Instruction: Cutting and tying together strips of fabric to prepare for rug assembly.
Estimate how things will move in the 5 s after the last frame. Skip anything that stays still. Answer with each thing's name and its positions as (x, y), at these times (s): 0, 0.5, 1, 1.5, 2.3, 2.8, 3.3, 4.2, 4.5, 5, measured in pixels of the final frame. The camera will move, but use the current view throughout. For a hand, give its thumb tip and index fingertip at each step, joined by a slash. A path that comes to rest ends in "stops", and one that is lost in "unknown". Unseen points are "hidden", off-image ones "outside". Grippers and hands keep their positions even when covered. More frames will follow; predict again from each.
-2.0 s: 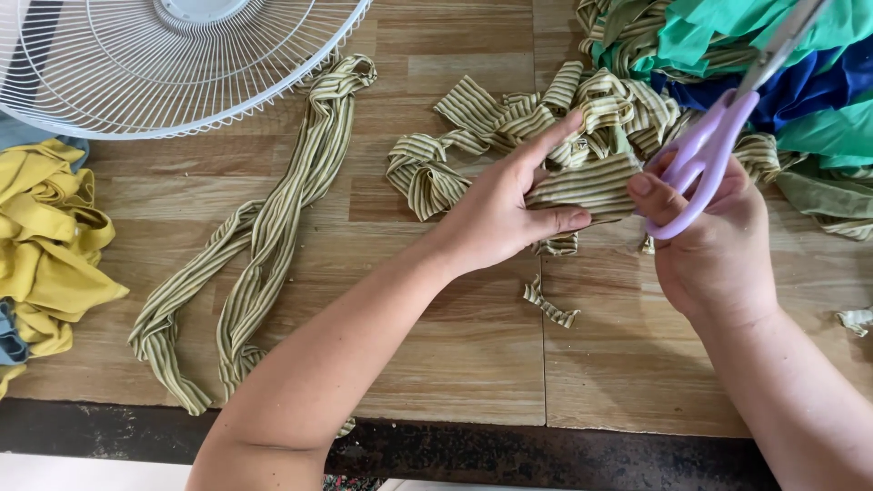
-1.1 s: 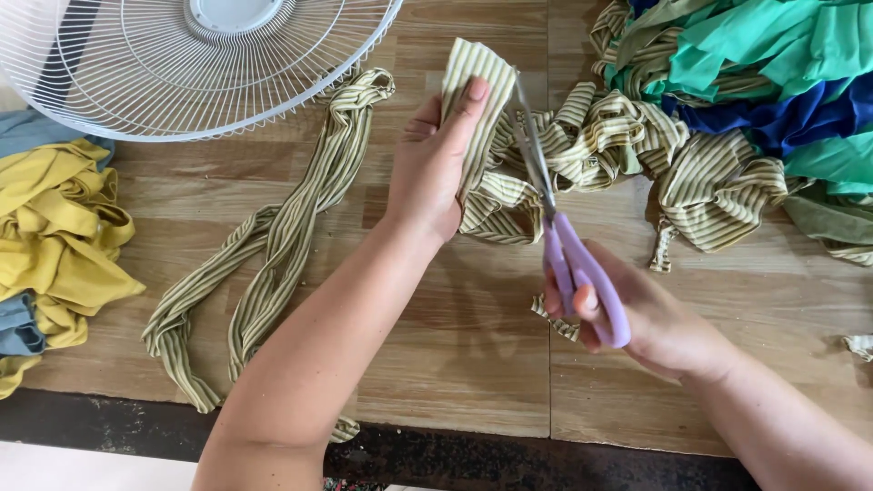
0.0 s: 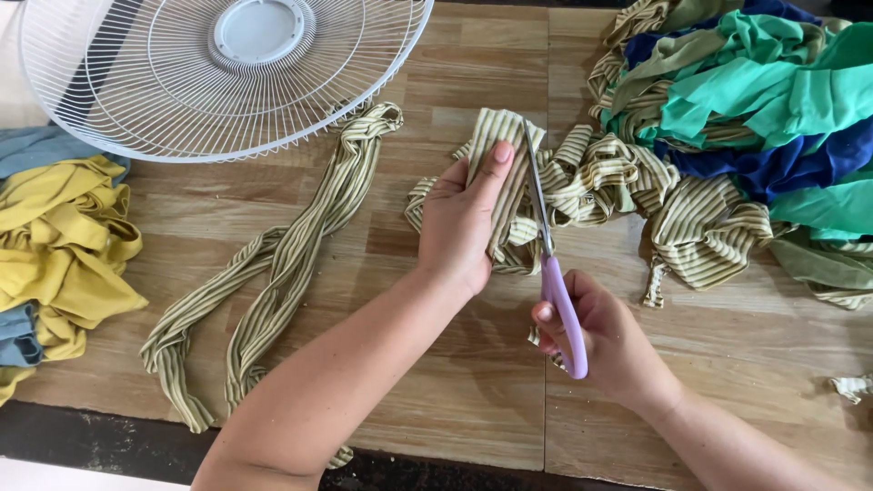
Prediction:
purple-handled scissors: (550, 256) (562, 257) (565, 251) (569, 254) (581, 255) (587, 255) (586, 265) (595, 274) (591, 278) (600, 279)
olive striped fabric strip: (507, 198) (507, 197) (509, 196) (486, 195) (504, 207) (486, 207) (472, 211) (480, 252) (481, 262) (480, 265)
left hand: (501, 155)/(510, 160) (512, 157)/(521, 150) (524, 146)/(524, 151) (505, 127)/(509, 138) (523, 167)/(531, 166) (510, 163)/(511, 179) (498, 167)/(497, 179) (511, 228)/(509, 213) (515, 249)/(514, 230) (509, 257)/(515, 237)
right hand: (541, 311)/(543, 308) (554, 299)/(548, 303) (559, 295)/(562, 302) (560, 304)/(578, 306) (582, 313)/(583, 294) (591, 312)/(596, 299) (599, 334)/(599, 310) (598, 328)/(616, 318) (603, 325)/(607, 316) (605, 331)/(625, 322)

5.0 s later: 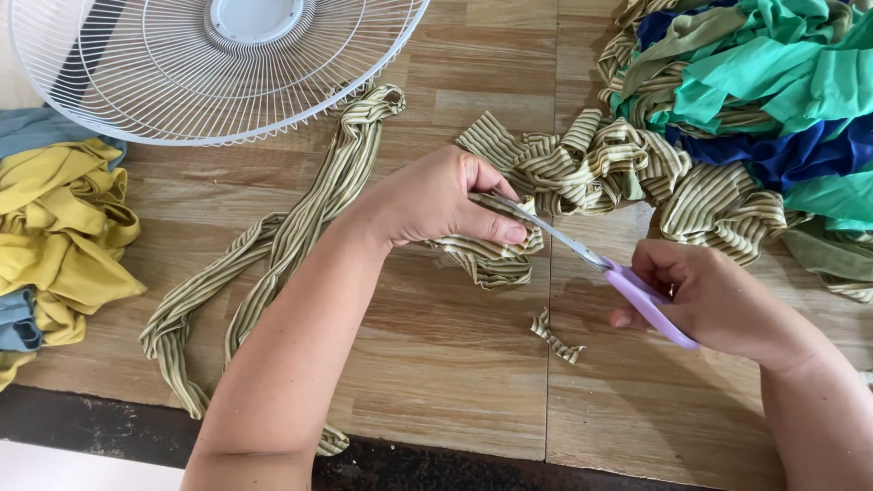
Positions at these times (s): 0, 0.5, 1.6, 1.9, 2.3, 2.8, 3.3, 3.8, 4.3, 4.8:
purple-handled scissors: (608, 267) (637, 199) (661, 195) (693, 179) (708, 182) (714, 189) (688, 190) (717, 194) (687, 203) (599, 207)
olive striped fabric strip: (488, 251) (493, 224) (574, 244) (592, 253) (582, 254) (586, 244) (582, 245) (574, 242) (569, 252) (552, 247)
left hand: (518, 243)/(524, 223) (531, 181)/(537, 173) (598, 240)/(591, 229) (606, 275)/(597, 229) (602, 241)/(604, 234) (604, 254)/(615, 235) (612, 264)/(633, 225) (608, 255)/(614, 238) (583, 209)/(587, 201) (555, 185)/(560, 171)
right hand: (612, 320)/(633, 310) (629, 254)/(649, 238) (608, 254)/(637, 228) (630, 247)/(647, 222) (630, 252)/(656, 219) (631, 253)/(659, 222) (623, 258)/(651, 224) (628, 256)/(651, 227) (621, 270)/(642, 239) (596, 262)/(648, 222)

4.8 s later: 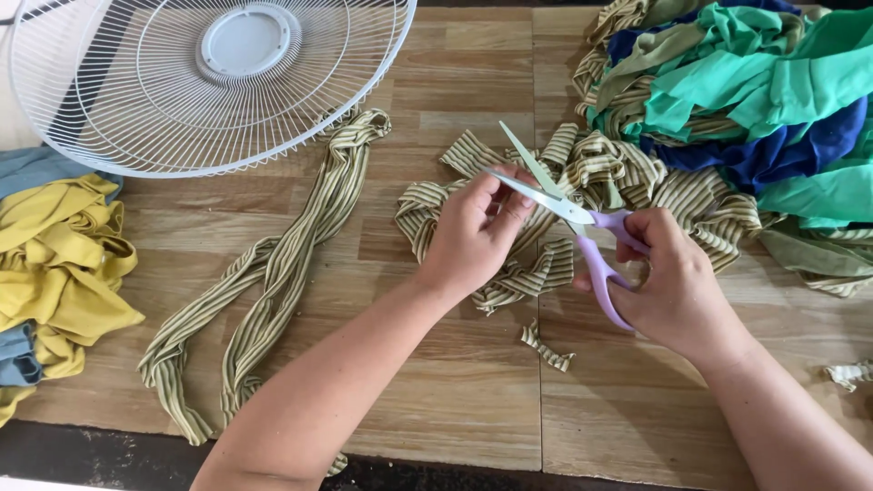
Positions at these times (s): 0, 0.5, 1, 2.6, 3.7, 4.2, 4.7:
purple-handled scissors: (580, 221) (579, 223) (570, 227) (622, 171) stops
olive striped fabric strip: (535, 262) (536, 264) (530, 263) (568, 255) (521, 226) (479, 167) (527, 232)
left hand: (533, 202)/(538, 188) (537, 206)/(542, 195) (535, 205)/(536, 201) (459, 207)/(452, 172) (516, 153)/(530, 132) (350, 129)/(356, 127) (445, 163)/(428, 125)
right hand: (580, 274)/(627, 233) (579, 277)/(625, 243) (579, 269)/(612, 259) (771, 214)/(787, 188) (635, 178)/(635, 167) unknown

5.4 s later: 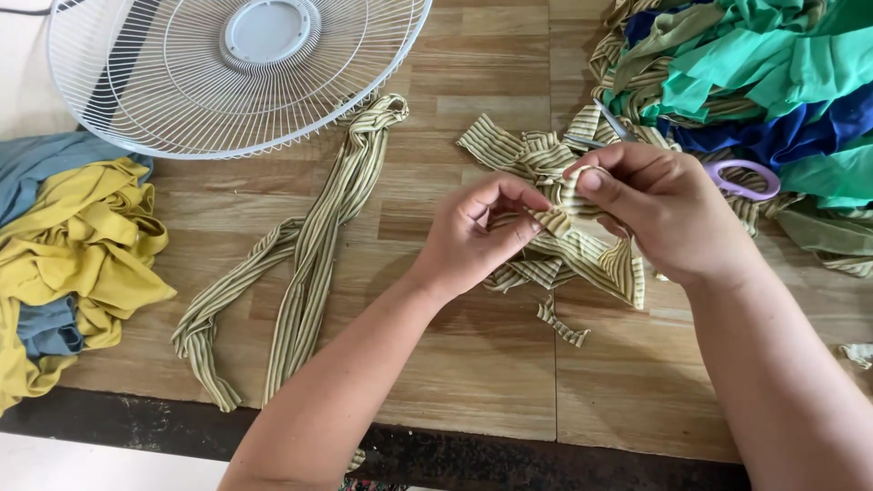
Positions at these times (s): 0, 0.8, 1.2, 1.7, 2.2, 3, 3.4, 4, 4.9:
olive striped fabric strip: (573, 245) (553, 231) (551, 231) (547, 235) (545, 237) (538, 237) (540, 234) (532, 240) (504, 230)
left hand: (538, 230)/(542, 213) (522, 202)/(511, 188) (528, 200)/(512, 178) (525, 197)/(507, 170) (536, 196)/(537, 182) (530, 190)/(532, 191) (531, 193)/(530, 194) (534, 186)/(542, 199) (474, 157)/(473, 166)
right hand: (586, 180)/(572, 177) (576, 182)/(566, 168) (573, 177)/(550, 177) (562, 200)/(553, 188) (560, 199)/(556, 192) (545, 196)/(550, 183) (542, 200)/(549, 189) (533, 205)/(536, 200) (583, 205)/(587, 156)

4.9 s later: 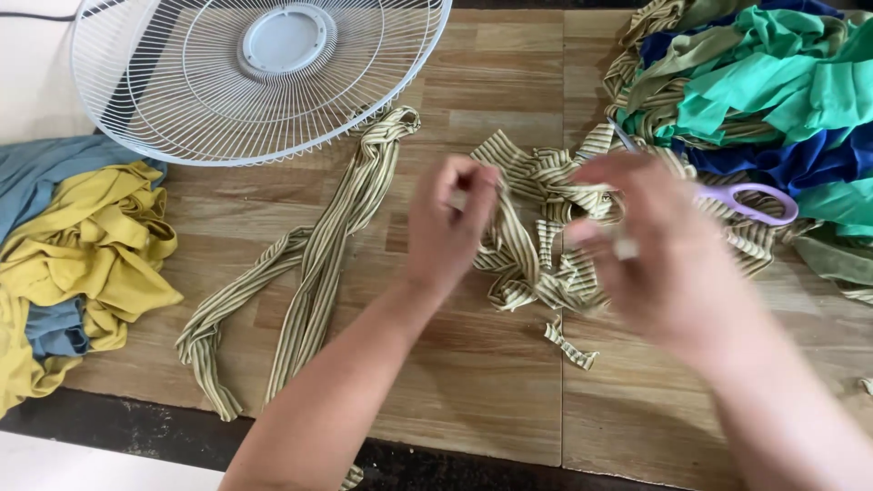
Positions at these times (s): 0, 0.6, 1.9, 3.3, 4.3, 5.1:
olive striped fabric strip: (518, 245) (613, 193) (572, 284) (421, 292) (330, 319) (336, 273)
small striped fabric scrap: (569, 349) (569, 349) (569, 349) (569, 349) (569, 349) (473, 465)
left hand: (491, 172)/(489, 180) (479, 154)/(478, 161) (592, 254)/(592, 181) outside/(489, 10) (323, 252)/(394, 199) (443, 239)/(440, 242)
right hand: (599, 224)/(605, 175) (786, 159)/(765, 131) (602, 193)/(588, 238) (429, 489)/(413, 481) (716, 238)/(700, 239) (493, 481)/(455, 437)

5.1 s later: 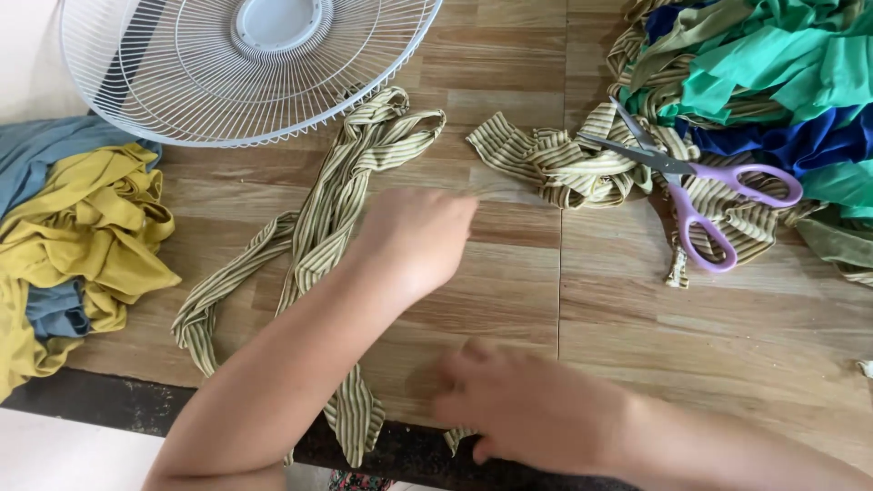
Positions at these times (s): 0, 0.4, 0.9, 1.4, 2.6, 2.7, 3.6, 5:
purple-handled scissors: (678, 169) (678, 169) (696, 139) (709, 162) stops
wide olive striped fabric strip: (566, 164) (588, 156) (533, 106) (533, 213) (562, 162) (566, 156) (578, 200) (558, 227)
small striped fabric scrap: (458, 438) (750, 266) (750, 266) (750, 266) (750, 266) (750, 266) (750, 266) hidden
left hand: (438, 221)/(435, 224) (567, 175)/(558, 122) (420, 93)/(432, 104) (492, 243)/(534, 184) (515, 160)/(506, 128) (508, 160)/(503, 129) (557, 196)/(567, 164) (579, 209)/(545, 212)
right hand: (485, 457)/(448, 415) (697, 244)/(676, 249) (699, 157)/(720, 122) (576, 237)/(564, 235) (564, 207)/(570, 206) (632, 164)/(622, 161) (557, 277)/(533, 275) (606, 184)/(606, 170)

